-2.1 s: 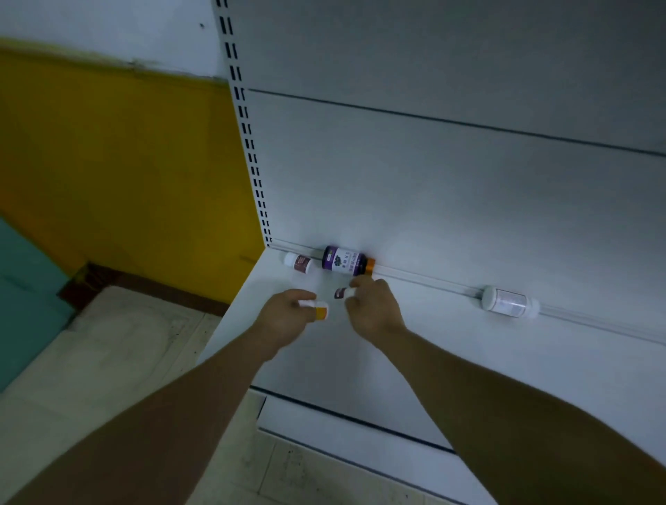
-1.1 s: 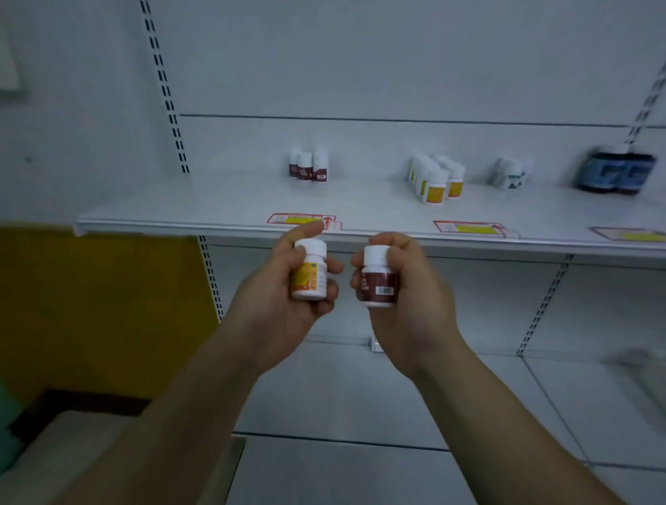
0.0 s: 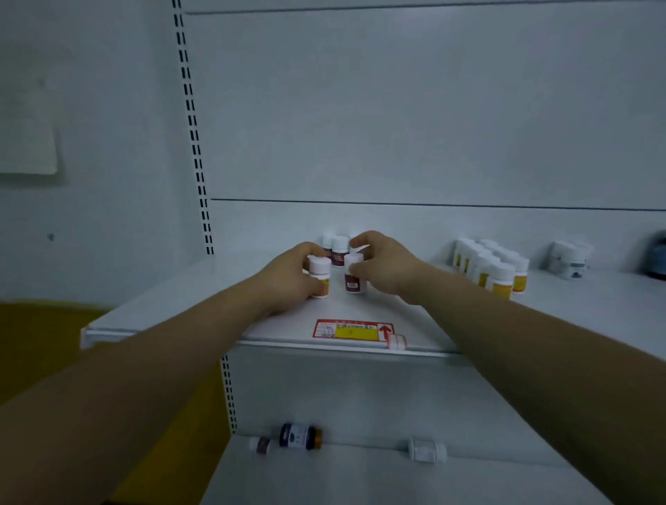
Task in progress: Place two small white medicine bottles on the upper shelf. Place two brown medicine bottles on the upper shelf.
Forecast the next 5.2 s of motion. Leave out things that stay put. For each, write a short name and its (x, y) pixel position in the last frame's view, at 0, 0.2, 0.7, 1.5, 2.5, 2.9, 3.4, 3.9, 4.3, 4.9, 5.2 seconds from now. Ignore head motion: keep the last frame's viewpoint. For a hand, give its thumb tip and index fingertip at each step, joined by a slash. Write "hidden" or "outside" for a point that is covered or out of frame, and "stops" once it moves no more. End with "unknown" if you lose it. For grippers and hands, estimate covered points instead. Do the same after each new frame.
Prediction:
small white bottle with yellow label: (319, 277) (321, 275) (322, 274) (539, 303) (492, 279) stops
small white bottle with maroon label: (355, 273) (350, 261) (346, 256) stops
small white bottle with maroon label: (260, 446) (260, 446) (260, 446) (260, 446) (260, 446) (260, 446) (260, 446) (260, 446) (261, 444) (275, 460) (317, 475)
dark purple bottle with orange cap: (301, 436) (301, 436) (301, 436) (301, 436) (301, 436) (301, 436) (301, 436) (301, 436) (296, 436) (325, 458) (401, 499)
left hand: (328, 284)/(330, 257) (332, 283)/(331, 253) (333, 285)/(331, 253) (556, 317)/(549, 276) (530, 301)/(503, 259) (400, 334)/(378, 284) outside/(148, 461) (222, 500)/(213, 461) (252, 456)/(248, 427) (277, 471)/(268, 458) (332, 492)/(325, 484)
right hand: (349, 263)/(350, 242) (349, 257)/(353, 241) (348, 260)/(350, 237) (555, 297)/(567, 299) (554, 285)/(562, 271) (411, 266)/(421, 237) (119, 405)/(150, 348) (285, 452)/(302, 428) (297, 453)/(304, 419) (326, 471)/(334, 450) (396, 491)/(412, 471)

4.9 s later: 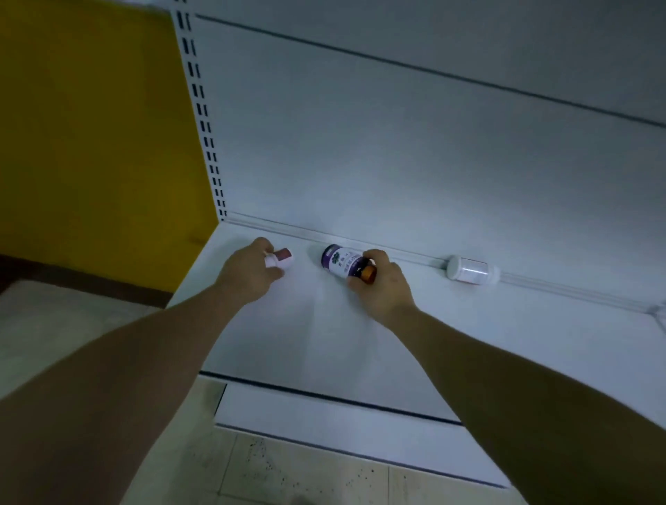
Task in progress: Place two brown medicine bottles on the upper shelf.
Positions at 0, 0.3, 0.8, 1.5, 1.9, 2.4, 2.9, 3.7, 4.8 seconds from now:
small white bottle with maroon label: (279, 258) (337, 280) (377, 296) (444, 324) (523, 478) hidden hidden hidden hidden
dark purple bottle with orange cap: (348, 263) (444, 316) (529, 321) (526, 328) outside hidden hidden hidden hidden
white bottle with orange and green label: (472, 272) (472, 272) (475, 272) (479, 289) outside hidden hidden hidden hidden
left hand: (283, 268)/(271, 253) (363, 298)/(350, 289) (465, 280)/(465, 271) (487, 295)/(485, 286) outside unknown
right hand: (352, 276)/(362, 255) (451, 308)/(472, 290) (541, 318)/(555, 295) (563, 309)/(569, 289) outside unknown

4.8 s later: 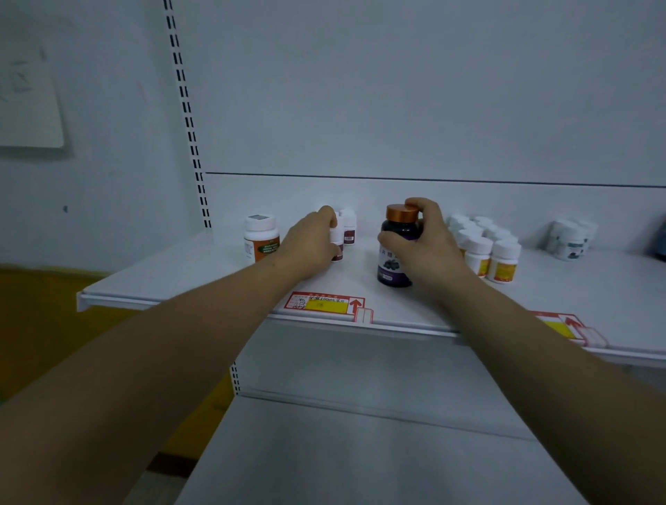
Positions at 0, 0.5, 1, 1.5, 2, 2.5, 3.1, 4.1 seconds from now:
dark purple bottle with orange cap: (399, 246) (399, 246) (413, 208) outside hidden hidden outside outside
white bottle with orange and green label: (261, 239) (261, 239) (302, 206) outside hidden hidden outside outside
left hand: (338, 245)/(334, 223) (291, 228)/(268, 185) (333, 199)/(325, 162) outside unknown
right hand: (386, 230)/(406, 195) (381, 249)/(407, 192) (400, 205)/(421, 166) outside unknown

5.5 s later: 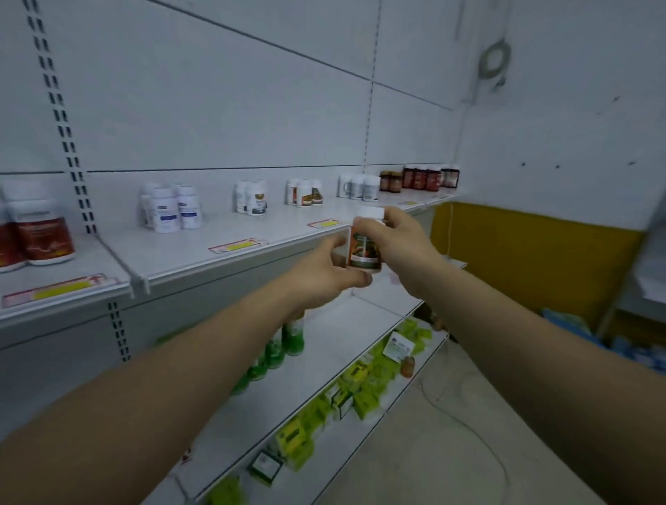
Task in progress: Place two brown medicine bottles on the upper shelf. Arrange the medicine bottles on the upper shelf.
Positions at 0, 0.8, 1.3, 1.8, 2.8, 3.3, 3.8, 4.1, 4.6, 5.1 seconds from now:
white bottle with orange and green label: (365, 239) (352, 189) (337, 190) (335, 190) (360, 188) hidden hidden hidden hidden hidden
left hand: (371, 277)/(352, 235) (351, 217)/(320, 213) (347, 220)/(316, 214) (352, 216)/(319, 215) (453, 194)/(442, 182) (483, 196)/(476, 187) (478, 190)/(474, 182) (471, 186)/(465, 179) (464, 177)/(452, 169) (458, 173)/(452, 164)
right hand: (353, 218)/(359, 217) (333, 187)/(336, 181) (317, 191)/(314, 182) (315, 192)/(314, 182) (456, 179)/(458, 174) (488, 182)/(492, 178) (485, 175)/(491, 171) (470, 175)/(472, 169) (459, 170)/(458, 165) (449, 161)/(444, 160)

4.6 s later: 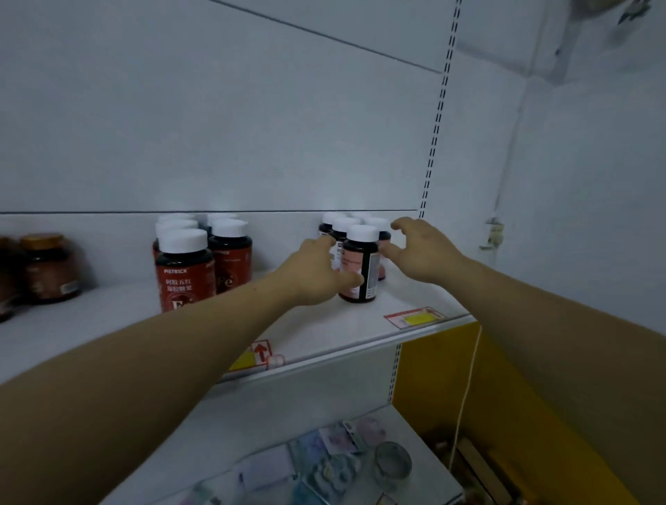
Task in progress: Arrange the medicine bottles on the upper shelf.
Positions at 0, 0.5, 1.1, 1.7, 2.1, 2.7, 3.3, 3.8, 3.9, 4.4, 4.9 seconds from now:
dark bottle with pink label and white cap: (360, 264) (359, 265) (362, 264) (363, 263) (361, 263) (372, 261) (372, 262) (371, 262) (371, 262) (370, 256) (370, 256)
left hand: (363, 275)/(342, 239) (377, 250)/(359, 219) (383, 245)/(360, 216) (380, 242)/(353, 215) (377, 245)/(348, 210) (381, 265)/(375, 223) (383, 270)/(365, 223) (381, 268)/(357, 228) (380, 269)/(356, 228) (367, 240)/(329, 204) (221, 254)/(170, 199)
right hand: (378, 242)/(392, 223) (375, 207)/(379, 203) (364, 215)/(363, 227) (364, 216)/(361, 224) (366, 211)/(360, 224) (361, 215)/(356, 228) (365, 211)/(366, 225) (371, 207)/(362, 209) (374, 205)/(362, 210) (350, 185)/(342, 192) (235, 206)/(237, 189)

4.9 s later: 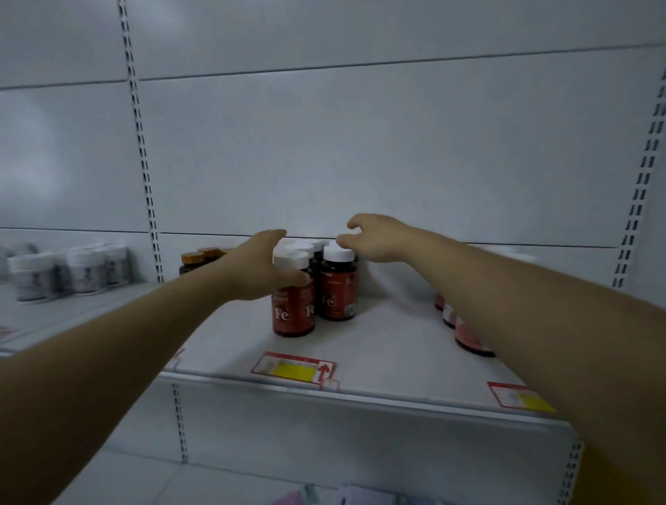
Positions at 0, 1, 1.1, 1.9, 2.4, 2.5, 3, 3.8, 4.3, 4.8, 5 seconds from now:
red Fe bottle with white cap: (293, 295) (292, 293) (292, 293) (298, 295) (291, 293) (290, 294) (293, 280) (293, 280) (293, 280) hidden hidden
left hand: (309, 275)/(286, 227) (308, 301)/(306, 252) (308, 301)/(305, 254) (303, 274)/(291, 238) (305, 295)/(308, 245) (304, 296)/(305, 246) (250, 280)/(245, 253) (188, 279)/(190, 235) (196, 281)/(206, 247) (182, 277)/(187, 243) (136, 271)/(146, 243)
right hand: (337, 234)/(349, 219) (326, 237)/(342, 240) (325, 238)/(340, 243) (337, 255)/(342, 260) (336, 255)/(341, 258) (336, 252)/(340, 256) (286, 221)/(304, 222) (215, 268)/(233, 248) (219, 268)/(232, 253) (208, 244)/(228, 224) (176, 234)/(196, 213)

